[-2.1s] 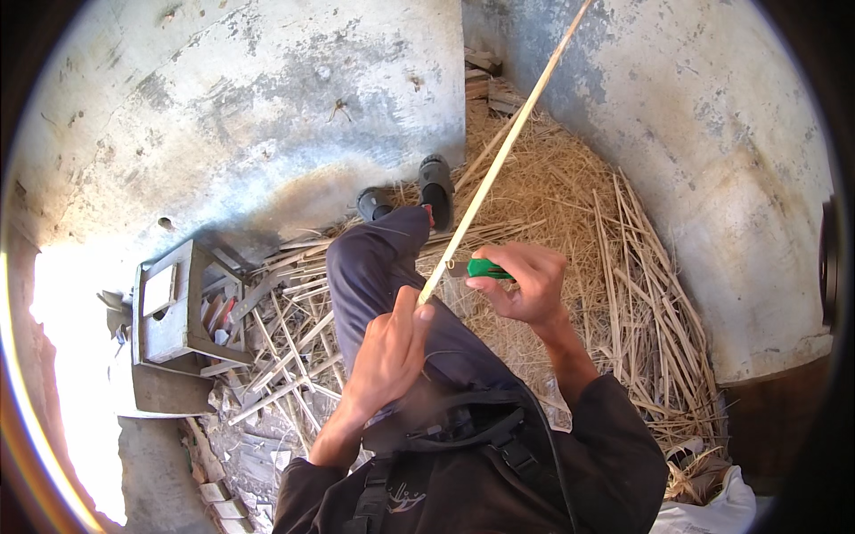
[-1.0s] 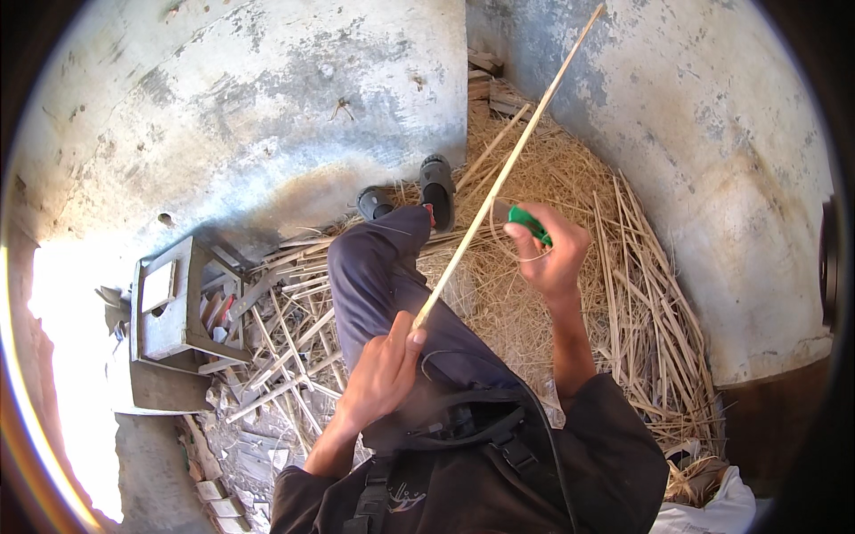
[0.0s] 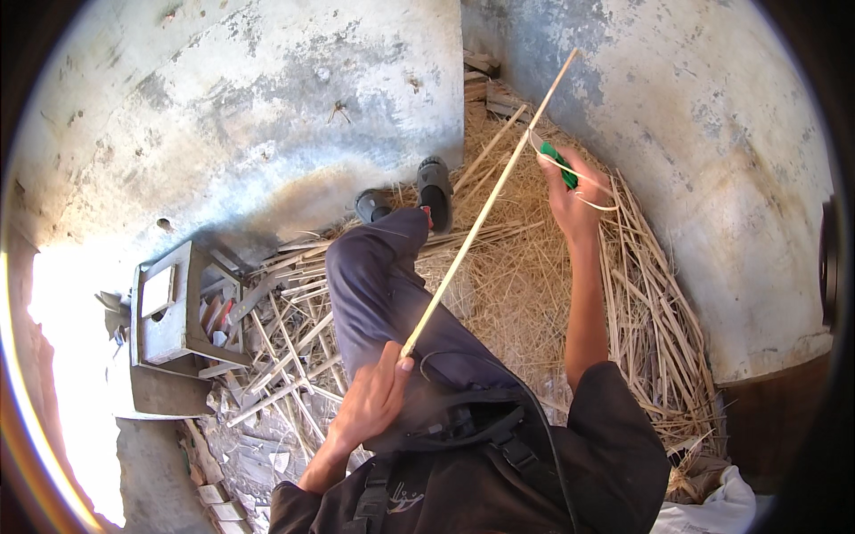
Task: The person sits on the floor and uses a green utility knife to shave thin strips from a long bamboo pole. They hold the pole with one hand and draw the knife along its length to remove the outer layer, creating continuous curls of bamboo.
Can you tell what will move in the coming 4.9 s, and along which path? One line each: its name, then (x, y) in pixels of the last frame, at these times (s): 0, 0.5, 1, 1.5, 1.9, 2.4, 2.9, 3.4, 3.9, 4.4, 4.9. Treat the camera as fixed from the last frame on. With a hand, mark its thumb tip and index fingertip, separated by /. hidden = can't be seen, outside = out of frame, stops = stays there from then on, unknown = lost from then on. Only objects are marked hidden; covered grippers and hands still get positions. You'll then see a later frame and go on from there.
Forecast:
long flat bamboo strip: (488, 207) (459, 217) (500, 224) (506, 205) (494, 169) (476, 163) (469, 163) (480, 163) (476, 155) (524, 186) (487, 166)
green utility knife: (556, 162) (561, 164) (566, 167) (561, 176) (494, 253) (453, 288) (462, 276) (448, 295) (445, 292) (543, 210) (454, 298)
left hand: (409, 363)/(402, 357) (393, 365)/(385, 364) (420, 357)/(408, 350) (422, 332)/(411, 320) (426, 318)/(409, 322) (431, 316)/(422, 303) (425, 310)/(425, 295) (428, 314)/(419, 299) (416, 329)/(420, 302) (435, 355)/(428, 338) (429, 319)/(415, 304)
right hand: (541, 157)/(546, 148) (582, 133)/(568, 139) (538, 158)/(523, 154) (574, 167)/(542, 145) (484, 260)/(483, 233) (438, 304)/(445, 274) (444, 292)/(452, 265) (433, 312)/(441, 281) (431, 308)/(440, 277) (527, 205)/(524, 198) (438, 313)/(450, 287)

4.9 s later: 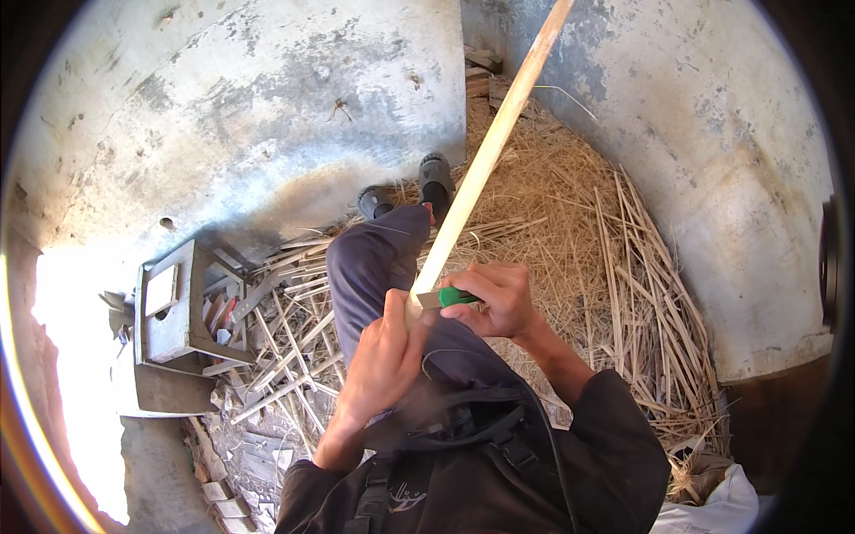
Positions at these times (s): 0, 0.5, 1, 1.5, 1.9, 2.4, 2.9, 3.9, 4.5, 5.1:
long flat bamboo strip: (485, 163) (476, 165) (479, 162) (486, 159) (486, 158) (488, 192) (498, 186) (504, 184) (481, 193) (472, 213)
green utility knife: (453, 296) (454, 288) (456, 286) (458, 283) (459, 280) (530, 205) (524, 223) (540, 204) (540, 169) (562, 133)
left hand: (428, 318)/(414, 303) (429, 316)/(409, 306) (426, 318)/(411, 310) (426, 320)/(410, 315) (424, 321)/(409, 316) (423, 341)/(403, 335) (428, 323)/(409, 300) (434, 310)/(430, 272) (421, 310)/(418, 277) (418, 316)/(413, 287)
right hand: (437, 312)/(449, 286) (436, 304)/(452, 276) (438, 301)/(457, 271) (442, 299)/(459, 267) (441, 295)/(462, 266) (514, 205)/(521, 199) (501, 228)/(512, 211) (520, 205)/(527, 192) (522, 168)/(527, 160) (546, 127)/(552, 127)

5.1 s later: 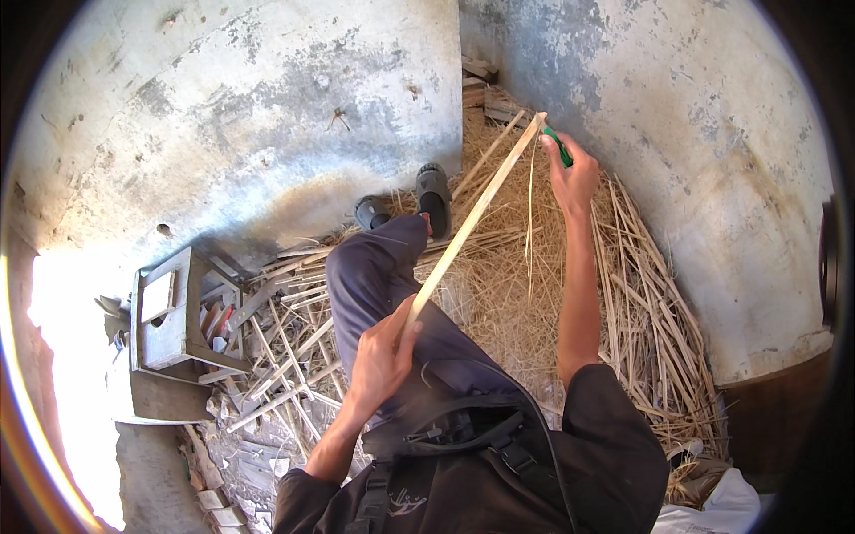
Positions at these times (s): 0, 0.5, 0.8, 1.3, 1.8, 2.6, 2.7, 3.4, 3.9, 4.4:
long flat bamboo strip: (470, 223) (463, 231) (462, 234) (426, 200) (475, 183) (494, 188) (494, 188) (487, 204) (482, 219) (471, 236)
green utility knife: (558, 144) (551, 148) (566, 178) (567, 172) (474, 265) (480, 262) (483, 261) (531, 202) (553, 161) (556, 179)
left hand: (418, 325)/(413, 296) (416, 329)/(408, 301) (403, 328)/(394, 306) (386, 307)/(371, 284) (418, 312)/(412, 278) (423, 322)/(422, 289) (423, 322)/(422, 289) (420, 330)/(421, 304) (418, 337)/(419, 315) (407, 338)/(402, 316)
right hand: (543, 138)/(548, 138) (540, 139)/(538, 143) (556, 151)/(540, 160) (560, 185)/(551, 180) (455, 275)/(465, 255) (462, 275)/(479, 252) (464, 272)/(481, 251) (515, 199)/(518, 193) (544, 153)/(543, 150) (552, 164)/(535, 159)

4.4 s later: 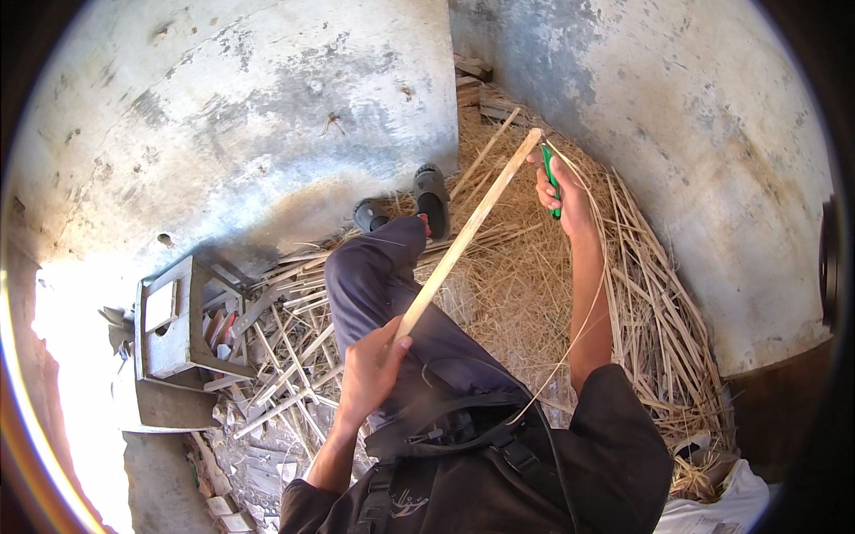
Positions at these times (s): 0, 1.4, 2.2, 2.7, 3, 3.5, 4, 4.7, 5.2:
long flat bamboo strip: (466, 235) (472, 192) (464, 219) (467, 228) (441, 208) (388, 182) (492, 206) (499, 188) (524, 173)
green utility knife: (550, 175) (474, 254) (523, 180) (540, 150) (540, 182) (554, 194) (510, 210) (533, 195) (476, 287)
left hand: (406, 339)/(400, 318) (411, 318)/(428, 310) (413, 331)/(424, 326) (410, 338)/(420, 334) (396, 320)/(393, 308) (372, 287)/(350, 263) (432, 318)/(414, 282) (393, 317)/(400, 315) (414, 326)/(411, 321)
right hand: (546, 160)/(529, 156) (459, 262)/(466, 240) (506, 175)/(509, 166) (533, 151)/(528, 149) (526, 177)/(526, 164) (530, 193)/(515, 184) (473, 218)/(463, 216) (532, 192)/(503, 180) (460, 299)/(463, 273)

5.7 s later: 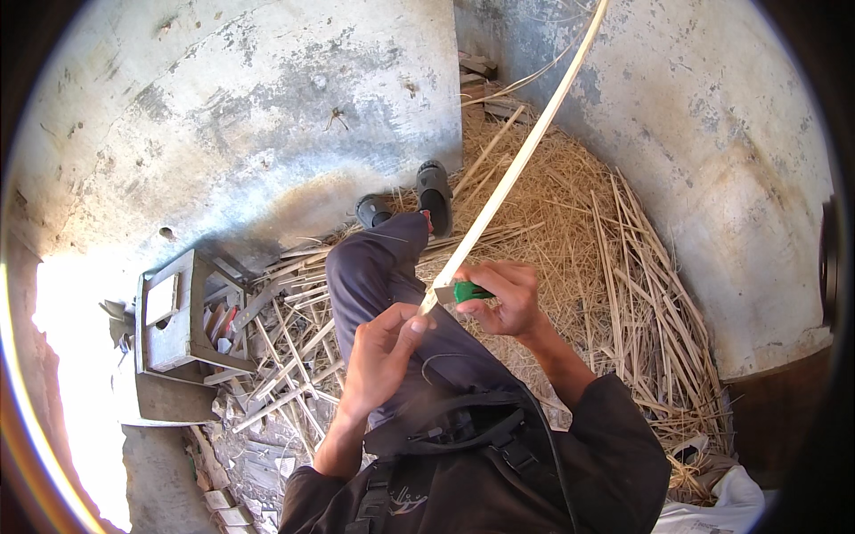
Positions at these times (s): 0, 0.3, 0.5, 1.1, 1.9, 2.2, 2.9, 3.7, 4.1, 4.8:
long flat bamboo strip: (520, 162) (515, 161) (508, 161) (492, 159) (504, 161) (499, 171) (499, 222) (496, 226) (493, 177) (512, 165)
green utility knife: (466, 291) (468, 286) (465, 281) (472, 272) (512, 236) (525, 217) (575, 160) (578, 166) (502, 237) (476, 286)
left hand: (422, 319)/(429, 326) (422, 317)/(431, 332) (421, 316)/(430, 333) (415, 314)/(420, 320) (415, 322)/(415, 328) (412, 330)/(412, 339) (402, 367)/(400, 373) (401, 362)/(398, 374) (412, 330)/(404, 341) (429, 319)/(419, 327)
right hand: (450, 308)/(453, 270) (451, 302)/(457, 266) (450, 295)/(458, 261) (457, 286)/(464, 255) (488, 244)/(492, 220) (508, 217)/(512, 199) (565, 156)/(564, 147) (590, 144)/(559, 146) (496, 245)/(491, 239) (454, 300)/(470, 275)

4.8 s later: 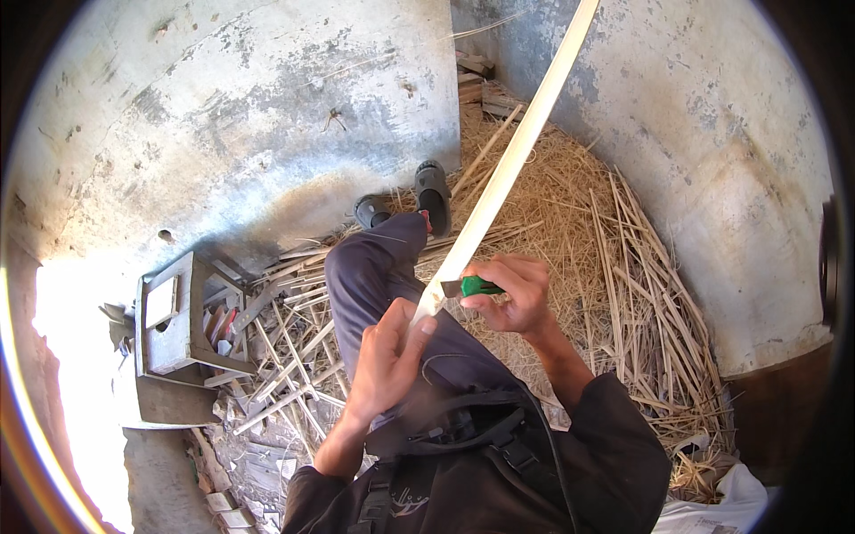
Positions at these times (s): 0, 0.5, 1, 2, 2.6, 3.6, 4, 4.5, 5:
long flat bamboo strip: (510, 164) (511, 164) (513, 164) (518, 188) (501, 168) (501, 165) (502, 165) (495, 166) (491, 189)
green utility knife: (476, 286) (477, 286) (478, 283) (528, 233) (475, 281) (480, 277) (485, 272) (492, 259) (524, 221)
left hand: (429, 320)/(419, 328) (430, 323)/(422, 338) (424, 325)/(417, 342) (436, 336)/(431, 331) (438, 311)/(419, 316) (435, 316)/(418, 327) (433, 321)/(417, 335) (424, 334)/(419, 341) (423, 347)/(426, 347)
right hand: (454, 300)/(470, 275) (459, 301)/(475, 272) (460, 297)/(477, 268) (510, 239)/(517, 228) (459, 294)/(468, 269) (465, 289)/(480, 263) (467, 284)/(481, 258) (480, 263)/(491, 243) (510, 219)/(515, 205)

